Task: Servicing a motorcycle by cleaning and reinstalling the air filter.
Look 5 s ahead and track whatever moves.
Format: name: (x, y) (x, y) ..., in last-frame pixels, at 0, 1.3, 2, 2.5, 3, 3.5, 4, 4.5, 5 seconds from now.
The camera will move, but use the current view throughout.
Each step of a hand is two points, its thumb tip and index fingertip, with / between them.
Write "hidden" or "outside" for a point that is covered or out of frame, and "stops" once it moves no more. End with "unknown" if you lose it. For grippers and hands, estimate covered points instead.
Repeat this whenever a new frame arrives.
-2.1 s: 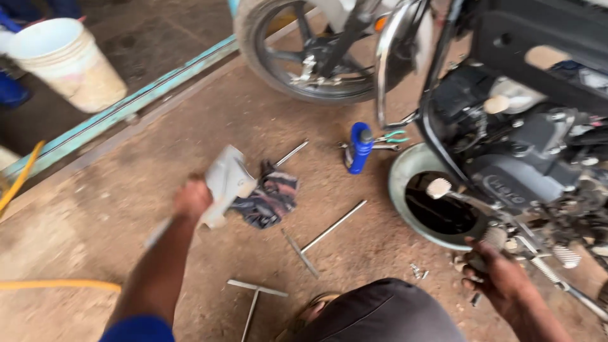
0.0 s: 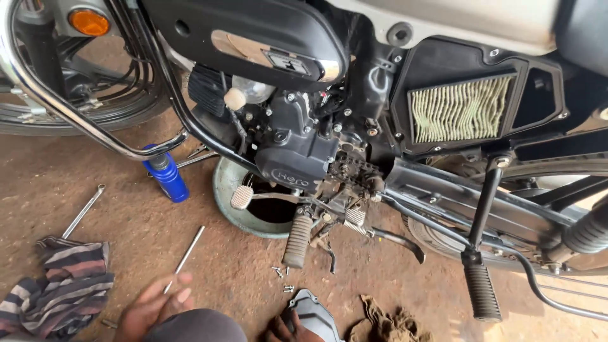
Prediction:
black air filter cover: (313, 318) (340, 322) (478, 231) (445, 147) (462, 86) (454, 84) (449, 81) (453, 85) (442, 82)
left hand: (183, 292)/(187, 277) (376, 177)/(372, 163) (400, 166)/(396, 165) (422, 115)/(382, 100) (421, 75)/(382, 36) (414, 74)/(383, 41) (420, 105)/(368, 111) (422, 105)/(376, 124) (412, 102)/(379, 125)
right hand: outside/(264, 333) (328, 312)/(332, 303) (590, 256)/(549, 236) (529, 166)/(556, 120) (531, 97)/(567, 105) (478, 105)/(563, 98) (482, 98)/(569, 81) (390, 191)/(387, 189) (281, 275)/(283, 267)

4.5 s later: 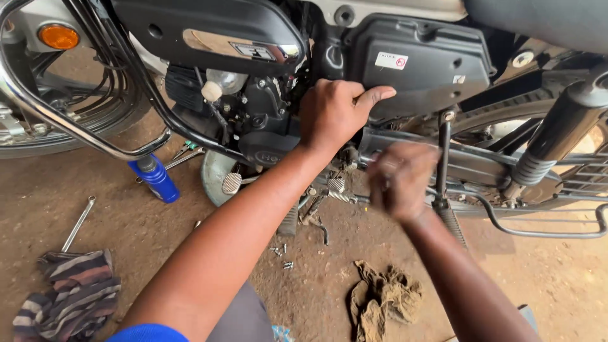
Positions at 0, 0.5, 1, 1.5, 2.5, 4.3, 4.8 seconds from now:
black air filter cover: (418, 68) (399, 66) (401, 63) (407, 63) (407, 60) (404, 59) (412, 62)
left hand: (393, 88)/(356, 109) (385, 86)/(359, 109) (385, 90)/(349, 121) (385, 92)/(351, 134) (376, 88)/(352, 131) (370, 86)/(354, 102) (373, 87)/(360, 105)
right hand: (374, 167)/(372, 164) (282, 264)/(283, 256) (285, 263)/(281, 253) (367, 174)/(364, 172) (387, 120)/(394, 128) unknown

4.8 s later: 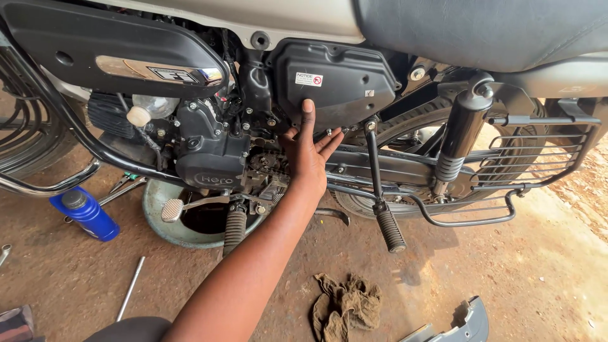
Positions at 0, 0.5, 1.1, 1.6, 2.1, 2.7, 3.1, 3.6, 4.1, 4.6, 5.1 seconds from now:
green-handled screwdriver: hidden hidden (337, 184) (337, 186) (340, 193) (340, 192) (344, 198) (341, 202) (337, 196) (337, 204) (344, 197)
left hand: (309, 107)/(305, 123) (307, 102)/(305, 120) (291, 107)/(299, 118) (292, 106)/(298, 121) (295, 111)/(314, 122) (337, 162)/(341, 170) (348, 160)/(359, 173) (338, 158)/(351, 166) (337, 155)/(350, 163) (338, 160)/(347, 165) (343, 155)/(348, 162)

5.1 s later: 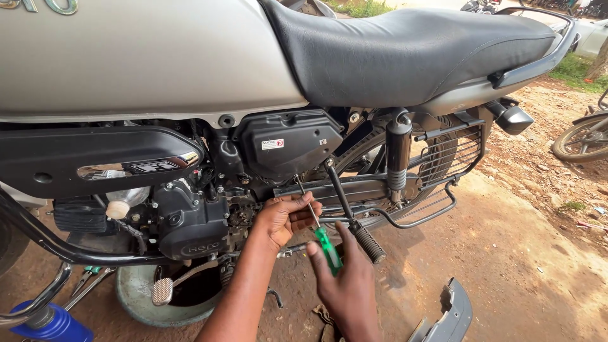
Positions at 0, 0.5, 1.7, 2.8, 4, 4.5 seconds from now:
left hand: (306, 193)/(311, 197) (306, 193)/(307, 198) (307, 194)/(315, 196) (297, 184)/(301, 192) (309, 283)/(309, 282) outside
right hand: (326, 237)/(321, 238) (308, 246)/(326, 225) (321, 235)/(326, 227) (307, 234)/(313, 216) (328, 232)/(317, 236) (328, 234)/(311, 230)

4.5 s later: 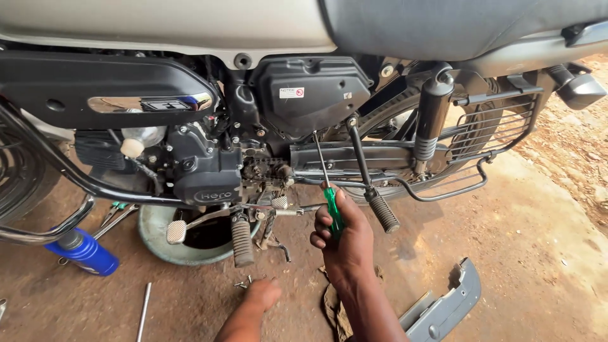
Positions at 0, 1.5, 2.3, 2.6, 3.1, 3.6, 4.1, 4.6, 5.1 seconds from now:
green-handled screwdriver: (328, 184) (295, 178) (294, 178) (299, 177) (331, 145) (341, 141) (390, 164) (384, 164) (379, 166)
small silver screw: hidden hidden (266, 100) (272, 102) (314, 66) (301, 165) (293, 231) stops
left hand: (268, 296)/(270, 296) (256, 98)/(258, 94) (244, 92)/(262, 89) (254, 88)/(272, 90) (308, 71)/(312, 73) (312, 76)/(314, 79) (337, 205)/(335, 208) (245, 273)/(241, 270) (257, 274)/(253, 273)
right hand: (342, 193)/(325, 187) (296, 203)/(303, 172) (298, 205)/(304, 177) (303, 204)/(308, 173) (329, 167)/(337, 143) (346, 162)/(347, 142) (390, 177)/(391, 161) (385, 180)/(386, 161) (381, 185)/(383, 165)

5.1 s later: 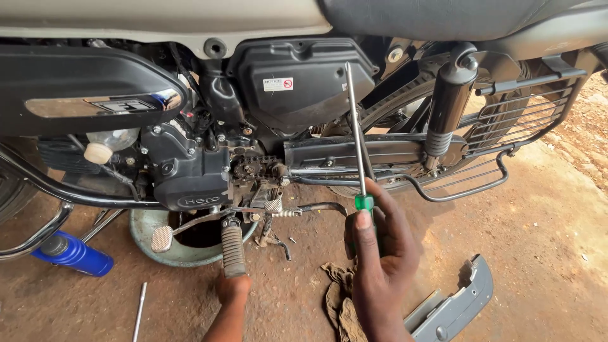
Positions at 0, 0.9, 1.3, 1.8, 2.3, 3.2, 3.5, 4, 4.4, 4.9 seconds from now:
green-handled screwdriver: (363, 187) (319, 179) (339, 152) (353, 158) (328, 149) (323, 153) (320, 138) (318, 136) (312, 131) (315, 133)
small silver screw: hidden (284, 106) (297, 69) (306, 70) (292, 68) (291, 57) (289, 56) (291, 57) (293, 58) (270, 41)
left hand: (251, 274)/(247, 272) (284, 118)/(294, 121) (290, 65)/(298, 71) (300, 59)/(308, 62) (289, 56)/(298, 61) (284, 52)/(297, 59) (285, 50)/(294, 64) (286, 50)/(293, 64) (286, 52)/(298, 68) (307, 89)/(333, 97)
right hand: (363, 212)/(369, 184) (314, 200)/(328, 175) (345, 177)/(347, 148) (356, 179)/(359, 149) (325, 178)/(326, 148) (322, 173)/(320, 151) (314, 155)/(323, 132) (311, 156)/(320, 132) (300, 153)/(304, 122) (337, 144)/(318, 140)

